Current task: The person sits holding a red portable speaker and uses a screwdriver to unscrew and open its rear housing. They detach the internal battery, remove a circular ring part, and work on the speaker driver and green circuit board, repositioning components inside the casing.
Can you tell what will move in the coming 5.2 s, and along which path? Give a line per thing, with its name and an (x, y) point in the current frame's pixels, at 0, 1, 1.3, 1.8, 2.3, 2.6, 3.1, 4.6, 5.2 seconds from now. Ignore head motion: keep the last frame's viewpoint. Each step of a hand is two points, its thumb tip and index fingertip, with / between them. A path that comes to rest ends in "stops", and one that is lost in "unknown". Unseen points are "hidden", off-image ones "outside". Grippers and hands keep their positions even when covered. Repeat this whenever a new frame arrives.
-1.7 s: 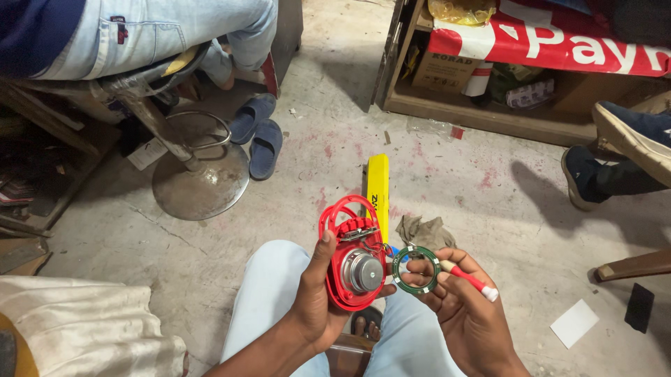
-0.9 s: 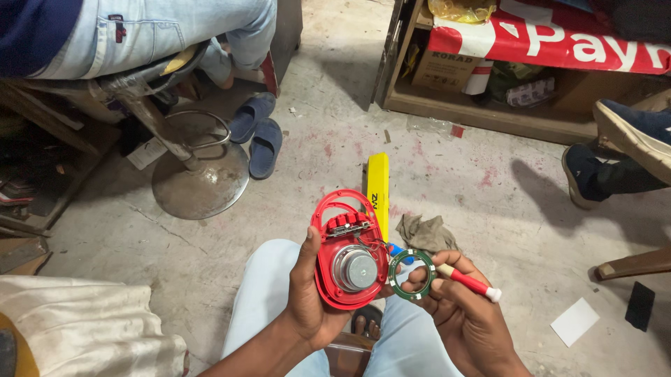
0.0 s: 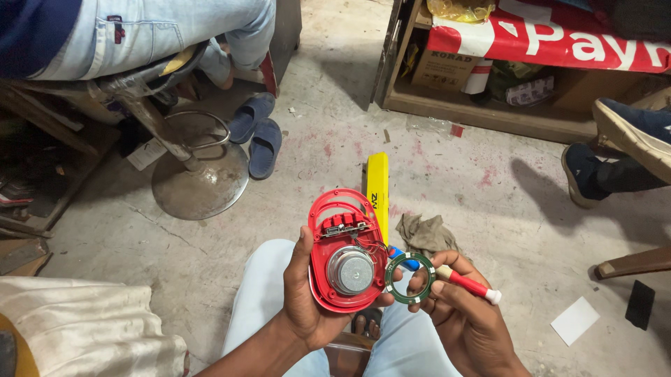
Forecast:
red and white screwdriver: (459, 280) (499, 298) (476, 297) (471, 280) (471, 279) (469, 279) (469, 284) (470, 298) (472, 292)
green ring circuit board: (410, 278) (410, 287) (414, 288) (414, 286) (414, 288) (411, 289) (410, 291) (407, 300) (405, 291)
left hand: (296, 224)/(374, 232) (310, 226)/(382, 241) (316, 230)/(382, 244) (308, 227)/(383, 238) (306, 225)/(383, 238) (303, 227)/(381, 240) (303, 226)/(374, 236) (303, 229)/(379, 241) (300, 226)/(375, 235)
right hand: (439, 286)/(434, 263) (458, 290)/(477, 265) (434, 286)/(452, 272) (435, 277)/(444, 260) (434, 275)/(444, 259) (431, 278)/(441, 261) (431, 283)/(443, 264) (425, 292)/(442, 275) (455, 286)/(449, 273)

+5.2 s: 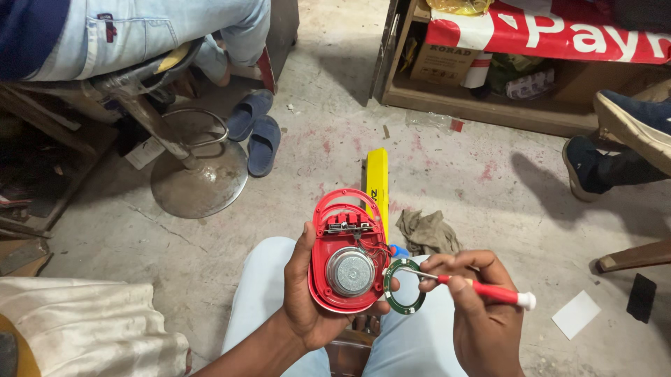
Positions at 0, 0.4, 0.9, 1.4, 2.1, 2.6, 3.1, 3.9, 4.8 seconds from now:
red portable speaker: (347, 253) (348, 252) (350, 251) (348, 251) (349, 251) (350, 250) (351, 250) (361, 256) (364, 256)
red and white screwdriver: (472, 287) (468, 288) (468, 286) (468, 287) (469, 286) (469, 285) (475, 280) (455, 291) (467, 279)
green ring circuit board: (405, 286) (406, 285) (407, 284) (406, 283) (407, 283) (407, 283) (410, 283) (412, 269) (411, 271)
left hand: (299, 223)/(374, 231) (301, 221)/(376, 231) (302, 219)/(378, 229) (302, 219)/(377, 228) (302, 218)/(379, 228) (303, 218)/(378, 227) (303, 218)/(378, 225) (353, 244)/(369, 222) (360, 247)/(367, 224)
right hand: (455, 281)/(449, 267) (443, 283)/(444, 275) (442, 283)/(443, 275) (440, 283)/(441, 273) (442, 284)/(444, 274) (440, 282)/(443, 272) (447, 275)/(451, 264) (445, 287)/(442, 272) (462, 278)/(457, 269)

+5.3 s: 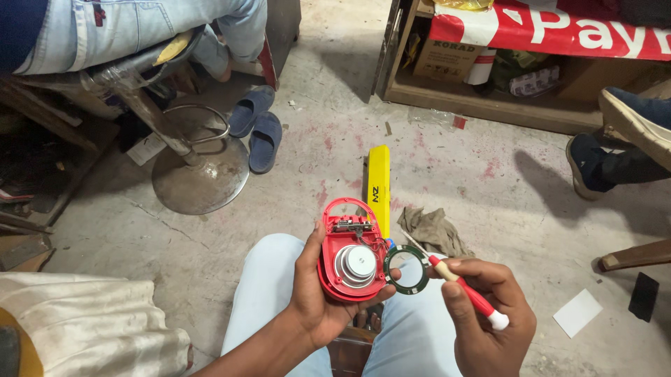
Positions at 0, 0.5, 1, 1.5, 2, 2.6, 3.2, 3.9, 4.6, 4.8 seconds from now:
red portable speaker: (352, 251) (355, 257) (352, 265) (352, 260) (372, 274) (374, 280) (372, 286) (368, 304) stops
red and white screwdriver: (457, 283) (464, 285) (489, 270) (479, 256) (447, 279) (431, 287) (448, 295) (452, 320) (425, 333) (418, 329)
green ring circuit board: (407, 269) (406, 285) (434, 281) (429, 273) (431, 306) hidden hidden hidden hidden hidden
left hand: (313, 220)/(375, 234) (308, 223)/(385, 239) (304, 224)/(389, 242) (303, 222)/(387, 233) (341, 238)/(402, 256) (346, 239)/(404, 263) (342, 240)/(411, 272) (332, 249)/(410, 290) (331, 253)/(402, 299) (333, 253)/(402, 290)
right hand: (447, 282)/(456, 267) (416, 305)/(448, 271) (458, 278)/(476, 255) (443, 276)/(466, 241) (412, 298)/(430, 268) (403, 293)/(415, 275) (412, 298)/(428, 278) (406, 316)/(436, 297) (394, 335)/(408, 310) (393, 341)/(406, 313)

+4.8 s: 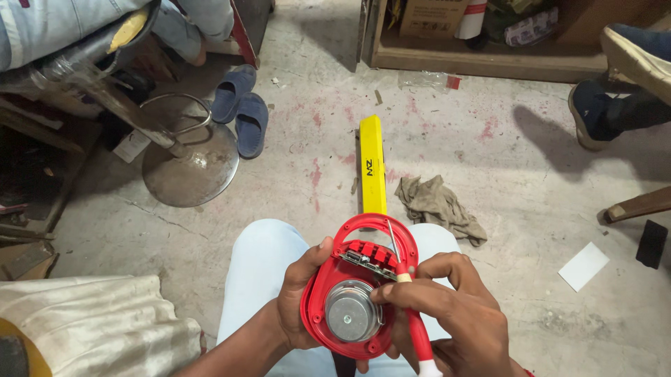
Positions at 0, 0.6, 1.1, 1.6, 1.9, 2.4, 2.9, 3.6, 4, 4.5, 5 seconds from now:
red portable speaker: (359, 288) (360, 290) (352, 280) (353, 276) (353, 276) (344, 279) (347, 279) (345, 274) (347, 267) (347, 259) (345, 258)
red and white screwdriver: (411, 309) (413, 309) (409, 292) (406, 284) (406, 284) (451, 320) (466, 335) (452, 322) (452, 320) (449, 279) (449, 279)
green ring circuit board: hidden hidden hidden hidden hidden (391, 343) (390, 339) (390, 333) (395, 324) (396, 311) (394, 310)
left hand: (320, 235)/(397, 267) (323, 237)/(398, 270) (314, 231)/(388, 256) (315, 230)/(390, 254) (315, 229)/(391, 253) (306, 227)/(384, 253) (308, 223)/(384, 255) (306, 222)/(386, 249) (308, 215)/(384, 232) (300, 211)/(383, 231) (298, 208)/(382, 230)
right hand: (386, 322)/(396, 294) (388, 331)/(394, 293) (378, 320)/(383, 278) (381, 309)/(380, 276) (382, 307)/(381, 275) (436, 318)/(432, 290) (452, 349)/(427, 312) (427, 326)/(413, 307) (427, 318)/(412, 303) (443, 279)/(453, 268) (439, 282)/(446, 281)

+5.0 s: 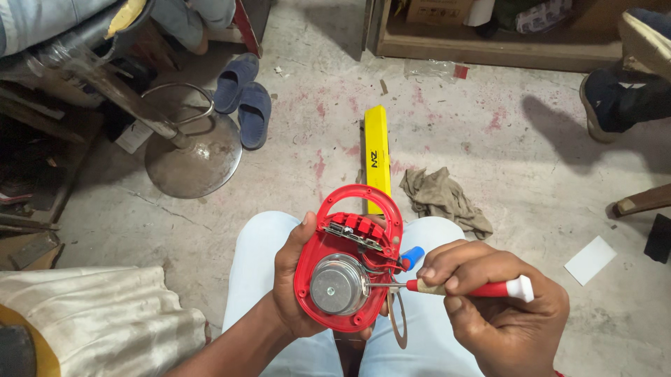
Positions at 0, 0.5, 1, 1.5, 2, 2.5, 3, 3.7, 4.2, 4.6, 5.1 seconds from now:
red portable speaker: (347, 262) (348, 262) (350, 265) (352, 265) (356, 262) (359, 250) stops
red and white screwdriver: (456, 287) (455, 283) (457, 282) (450, 269) (463, 275) (497, 266) (478, 285) (469, 284) (431, 275) (418, 270) (421, 271)
green ring circuit board: (397, 317) (398, 318) (401, 320) (404, 317) (405, 310) (406, 280) (404, 270) (407, 282) (408, 278) hidden hidden
left hand: (299, 210)/(386, 233) (298, 212)/(387, 234) (302, 214)/(390, 238) (304, 218)/(389, 233) (308, 215)/(388, 226) (318, 224)/(379, 216) (309, 231)/(367, 206) (303, 214)/(380, 224) (305, 215)/(371, 221) stops
right hand: (445, 290)/(453, 289) (440, 288)/(451, 278) (439, 277)/(460, 283) (438, 279)/(448, 252) (450, 277)/(463, 258) (494, 266)/(505, 259) (471, 280)/(476, 278) (462, 281)/(467, 276) (423, 273)/(422, 264) (409, 271)/(408, 255) (410, 271)/(408, 256)

